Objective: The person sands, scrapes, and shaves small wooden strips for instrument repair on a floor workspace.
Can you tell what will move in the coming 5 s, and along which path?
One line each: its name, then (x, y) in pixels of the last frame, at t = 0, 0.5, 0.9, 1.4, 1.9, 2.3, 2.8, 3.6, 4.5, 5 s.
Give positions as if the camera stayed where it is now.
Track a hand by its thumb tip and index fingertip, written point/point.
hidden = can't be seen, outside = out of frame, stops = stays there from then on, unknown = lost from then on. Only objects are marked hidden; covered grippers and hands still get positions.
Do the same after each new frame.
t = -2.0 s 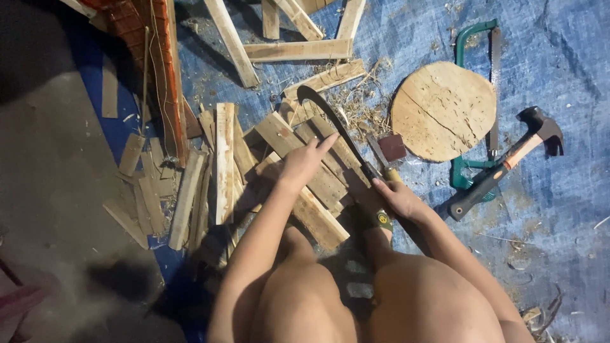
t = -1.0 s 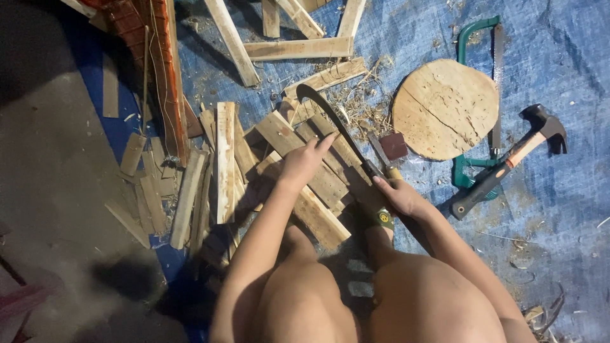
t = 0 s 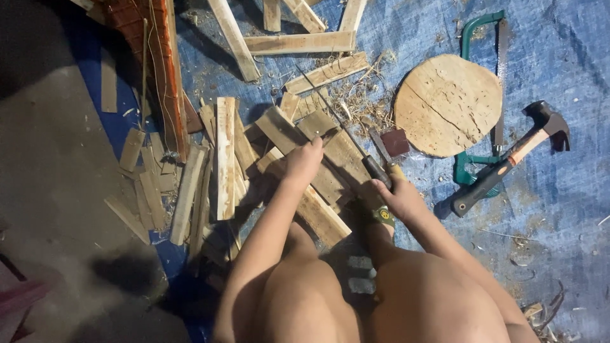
thin notched wooden piece: (327, 137) (322, 141) (321, 138) (321, 138) (320, 138) (317, 137) (314, 137) (313, 139) (316, 142) (317, 143)
left hand: (320, 149)/(314, 148) (319, 150)/(313, 151) (317, 148)/(314, 149) (317, 147)/(316, 150) (317, 148)/(317, 151) (319, 146)/(319, 150) (322, 145)/(321, 149) (323, 146)/(321, 151) (310, 158)/(311, 161) (310, 158)/(310, 161)
right hand: (374, 181)/(384, 184) (371, 181)/(387, 180) (372, 179)/(390, 181) (375, 179)/(394, 179) (374, 178)/(393, 175) (372, 177)/(394, 176) (368, 175)/(390, 175) (366, 174)/(388, 175) (364, 176)/(379, 184) (366, 180)/(381, 189)

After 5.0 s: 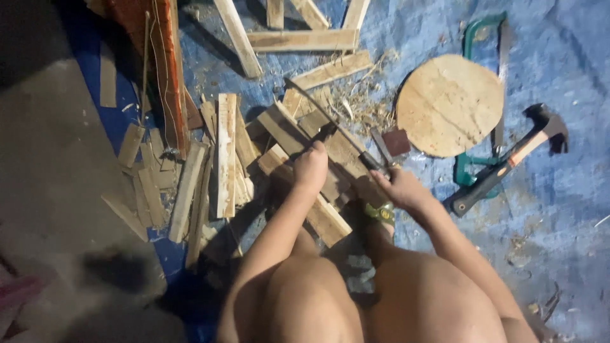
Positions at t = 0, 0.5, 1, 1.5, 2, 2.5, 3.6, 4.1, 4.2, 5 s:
long-handled hooked machete: (370, 162) (368, 165) (415, 145) (422, 155) (425, 159) stops
thin notched wooden piece: (323, 134) (323, 135) (335, 143) (360, 152) (353, 153) (353, 152) (347, 155) (345, 153) (345, 153) (349, 156)
left hand: (315, 150)/(316, 153) (315, 151)/(315, 148) (335, 161)/(329, 131) (338, 176)/(346, 162) (342, 178)/(355, 169) (338, 177)/(355, 170) (335, 178)/(323, 152) (334, 173)/(321, 144) (334, 174)/(323, 145) (337, 176)/(326, 149)
right hand: (372, 172)/(386, 182) (370, 172)/(372, 189) (411, 156)/(423, 168) (418, 166)/(436, 171) (419, 172)/(439, 173) (418, 172)/(440, 174) (420, 175)/(440, 176) stops

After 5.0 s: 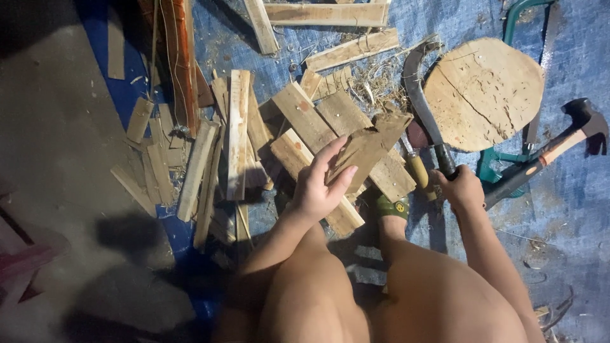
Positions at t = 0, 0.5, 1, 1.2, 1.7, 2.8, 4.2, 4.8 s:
long-handled hooked machete: (443, 157) (443, 158) (443, 159) (442, 159) (443, 158) (444, 159) (428, 154) (390, 166)
thin notched wooden piece: (368, 150) (369, 151) (370, 150) (370, 148) (370, 148) (366, 142) (352, 134) (345, 133)
left hand: (353, 169)/(344, 140) (355, 172)/(346, 141) (355, 169)/(350, 143) (355, 170)/(353, 145) (355, 170)/(353, 151) (347, 163)/(361, 153) (339, 157)/(352, 132) (340, 147)/(334, 138)
right hand: (438, 172)/(457, 176) (438, 173)/(456, 178) (438, 173)/(456, 178) (438, 173)/(456, 177) (438, 173)/(456, 177) (438, 174)/(456, 178) (422, 168)/(423, 176) (387, 179)/(390, 179)

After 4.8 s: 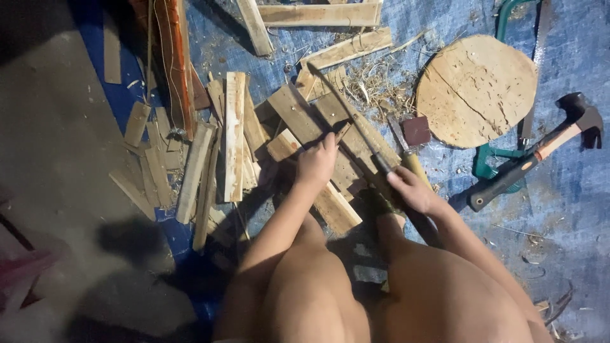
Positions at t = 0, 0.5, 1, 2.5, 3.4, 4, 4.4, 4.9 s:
long-handled hooked machete: (384, 166) (403, 146) (384, 156) (382, 155) (381, 153) (380, 157) (389, 146) (384, 152)
thin notched wooden piece: (339, 133) (343, 126) (344, 124) stops
left hand: (335, 147)/(329, 138) (328, 141)/(327, 144) (333, 136)/(327, 136) (331, 134)/(327, 132) stops
right hand: (382, 179)/(385, 179) (408, 157)/(402, 170) (387, 165)/(388, 176) (385, 163)/(385, 182) (381, 162)/(384, 176) (383, 164)/(384, 178) (389, 161)/(387, 173) (384, 161)/(386, 174)

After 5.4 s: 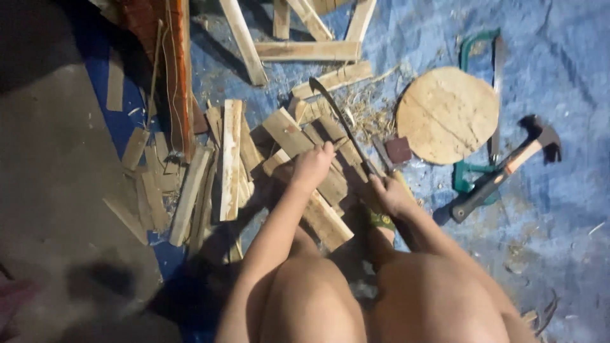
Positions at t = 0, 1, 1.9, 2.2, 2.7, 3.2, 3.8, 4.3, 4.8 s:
long-handled hooked machete: (370, 169) (367, 173) (382, 143) (365, 171) (376, 155) (366, 170) stops
right hand: (372, 177)/(377, 190) (368, 182)/(375, 193) (384, 156)/(386, 170) (365, 180)/(372, 192) (377, 166)/(379, 183) (367, 179)/(374, 190) (366, 176)/(368, 183) (365, 169)/(370, 178) (365, 174)/(369, 188)

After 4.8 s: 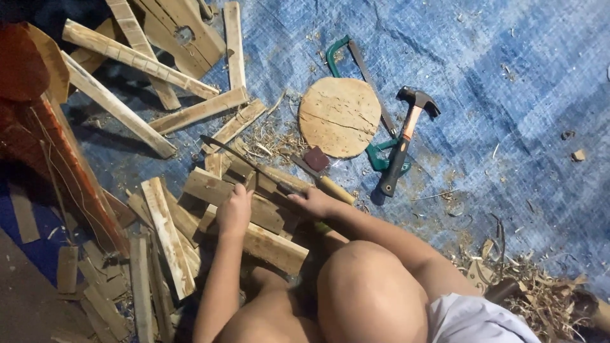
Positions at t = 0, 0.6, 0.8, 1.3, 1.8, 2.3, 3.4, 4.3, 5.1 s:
long-handled hooked machete: (288, 190) (283, 179) (291, 185) (292, 187) (293, 186) (284, 171) (290, 183) (294, 189) (291, 192)
right hand: (289, 198)/(300, 208) (286, 189)/(296, 198) (291, 194)/(305, 203) (293, 195)/(307, 204) (291, 194)/(305, 202) (291, 180)/(299, 190) (293, 191)/(303, 198) (296, 196)/(308, 204) (295, 198)/(306, 206)

